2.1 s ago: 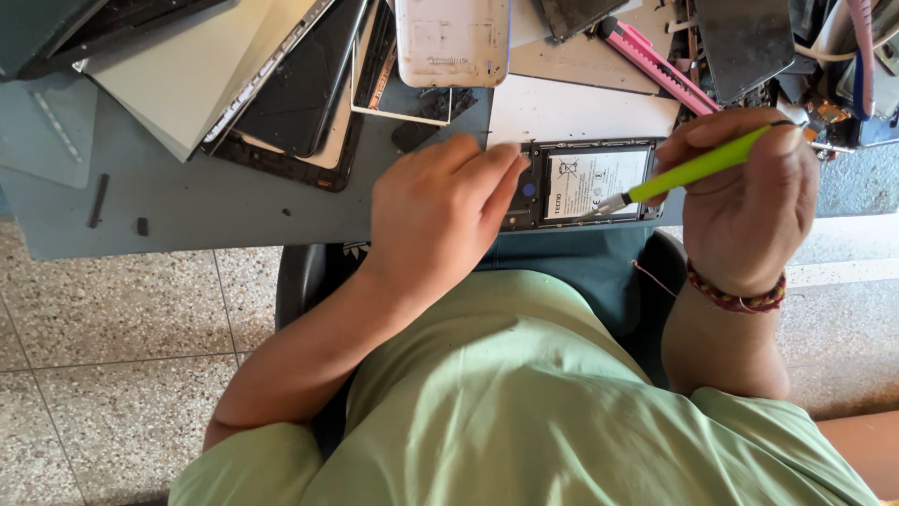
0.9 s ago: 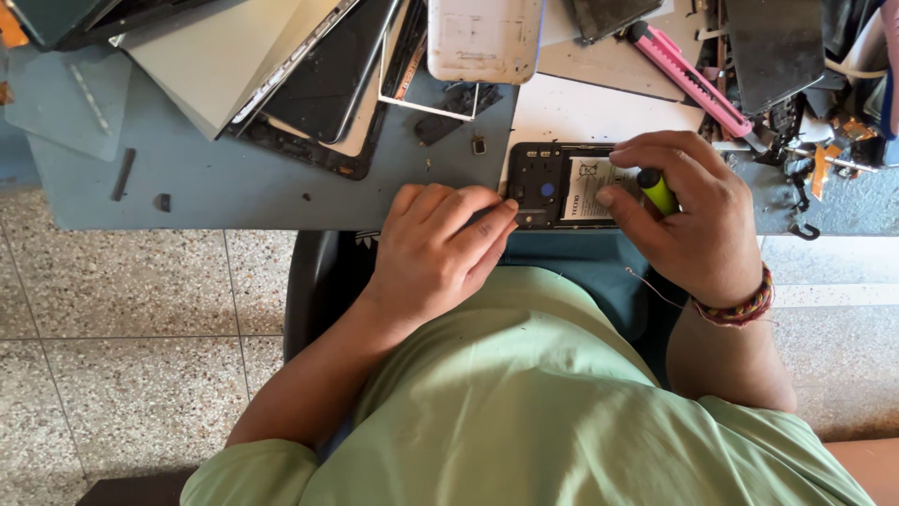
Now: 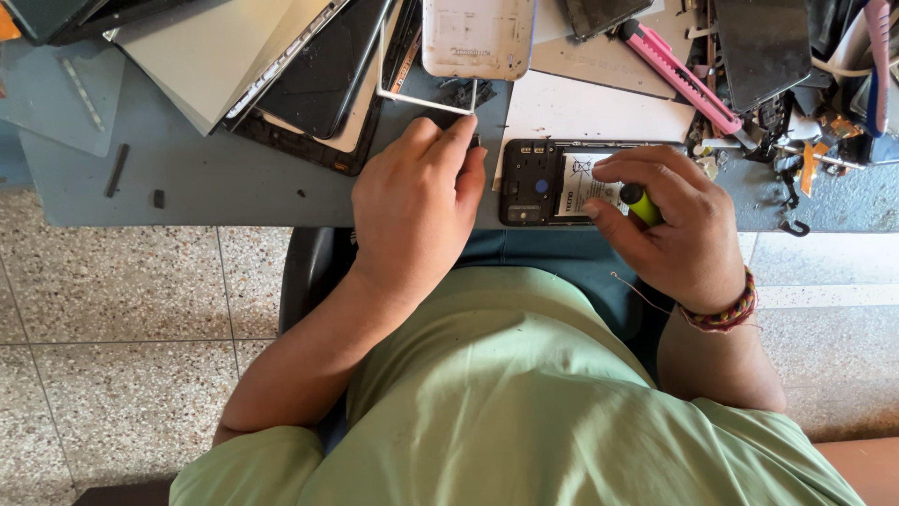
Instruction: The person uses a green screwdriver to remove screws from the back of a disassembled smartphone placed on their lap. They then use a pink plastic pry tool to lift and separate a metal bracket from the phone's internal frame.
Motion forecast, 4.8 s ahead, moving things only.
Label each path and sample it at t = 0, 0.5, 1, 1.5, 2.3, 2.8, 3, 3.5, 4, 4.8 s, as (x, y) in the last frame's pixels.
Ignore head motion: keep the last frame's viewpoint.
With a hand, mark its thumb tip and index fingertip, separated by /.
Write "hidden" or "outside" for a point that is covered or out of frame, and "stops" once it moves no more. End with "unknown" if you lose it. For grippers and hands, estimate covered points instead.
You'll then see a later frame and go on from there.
green-handled screwdriver tool: (641, 205) (647, 208) (621, 202) (618, 136) (583, 115) (646, 96) (712, 137) (693, 195) (802, 215) (742, 256)
disassembled smartphone with exposed battery: (587, 183) (587, 183) (587, 183) (586, 183) (588, 186) (592, 184) (591, 185) (587, 167) (584, 158) (560, 164)
small metallic phone component: (475, 141) (500, 148) (532, 157) (571, 132) (538, 104) (563, 74) stops
left hand: (479, 152)/(471, 121) (474, 143)/(468, 140) (516, 161)/(509, 155) (529, 184)/(531, 158) (539, 223)/(542, 201) (549, 233)/(541, 195) (546, 235)/(543, 188) (539, 219)/(540, 170) (538, 207)/(543, 169) (599, 254)/(614, 207)
right hand: (591, 204)/(606, 172) (593, 208)/(609, 176) (568, 200)/(581, 170) (578, 144)/(578, 125) (557, 117)/(550, 96) (617, 96)/(621, 76) (652, 143)/(670, 115) (639, 213)/(654, 159) (822, 200)/(773, 185) (705, 247)/(697, 232)

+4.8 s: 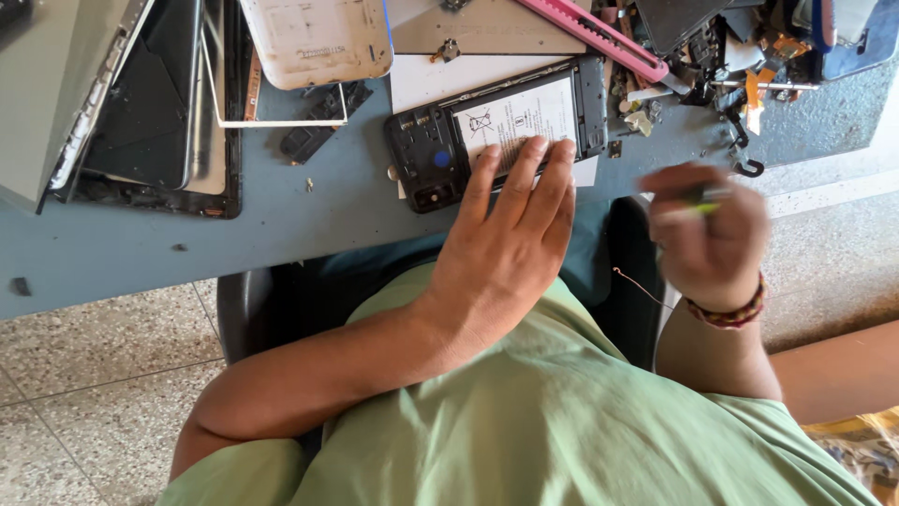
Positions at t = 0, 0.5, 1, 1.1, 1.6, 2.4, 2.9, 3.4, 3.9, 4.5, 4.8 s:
green-handled screwdriver tool: (702, 204) (621, 215) (618, 211) (614, 212) (683, 208) (726, 223) (738, 191) (805, 128) outside (668, 2) (631, 24)
left hand: (552, 227)/(560, 173) (547, 231)/(557, 174) (547, 229)/(556, 171) (547, 228)/(557, 172) (547, 231)/(567, 171) (541, 206)/(577, 141) (545, 207)/(577, 145) (541, 212)/(576, 145) (539, 211)/(578, 142) (539, 224)/(577, 155) (539, 221)/(578, 156)
right hand: (661, 201)/(654, 184) (580, 208)/(597, 145) (580, 205)/(594, 143) (580, 203)/(595, 137) (657, 206)/(643, 196) (699, 205)/(729, 200) (703, 161)/(729, 164) (795, 90)/(775, 102) (705, 7)/outside (630, 81)/(645, 25) (637, 69)/(641, 30)

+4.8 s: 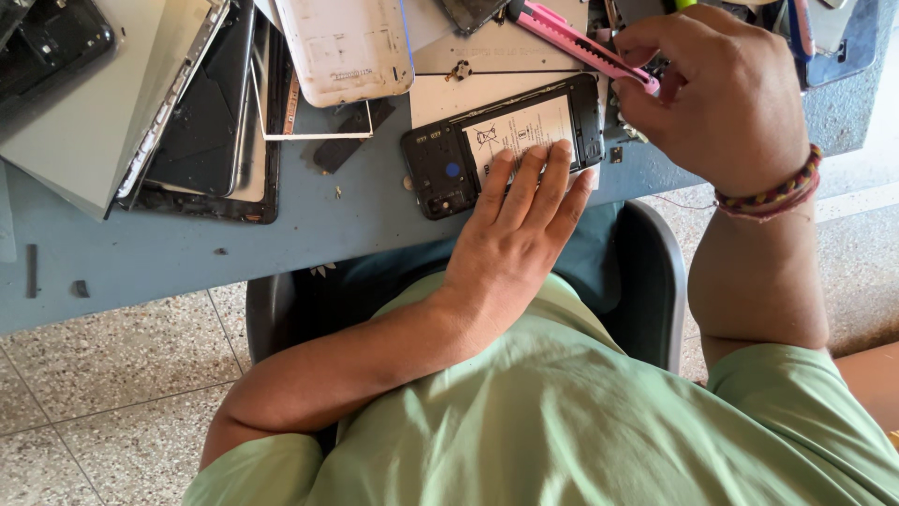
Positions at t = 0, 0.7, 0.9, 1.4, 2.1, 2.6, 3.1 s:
pink utility knife: (583, 46) (763, 58) (772, 179) (640, 263) (645, 255) (718, 248) (682, 250)
right hand: (633, 84)/(635, 48) (721, 109)/(736, 89) (741, 159)/(766, 151) (606, 223)/(625, 231) (623, 214)/(644, 223) (709, 202)/(708, 206) (654, 207)/(671, 182)

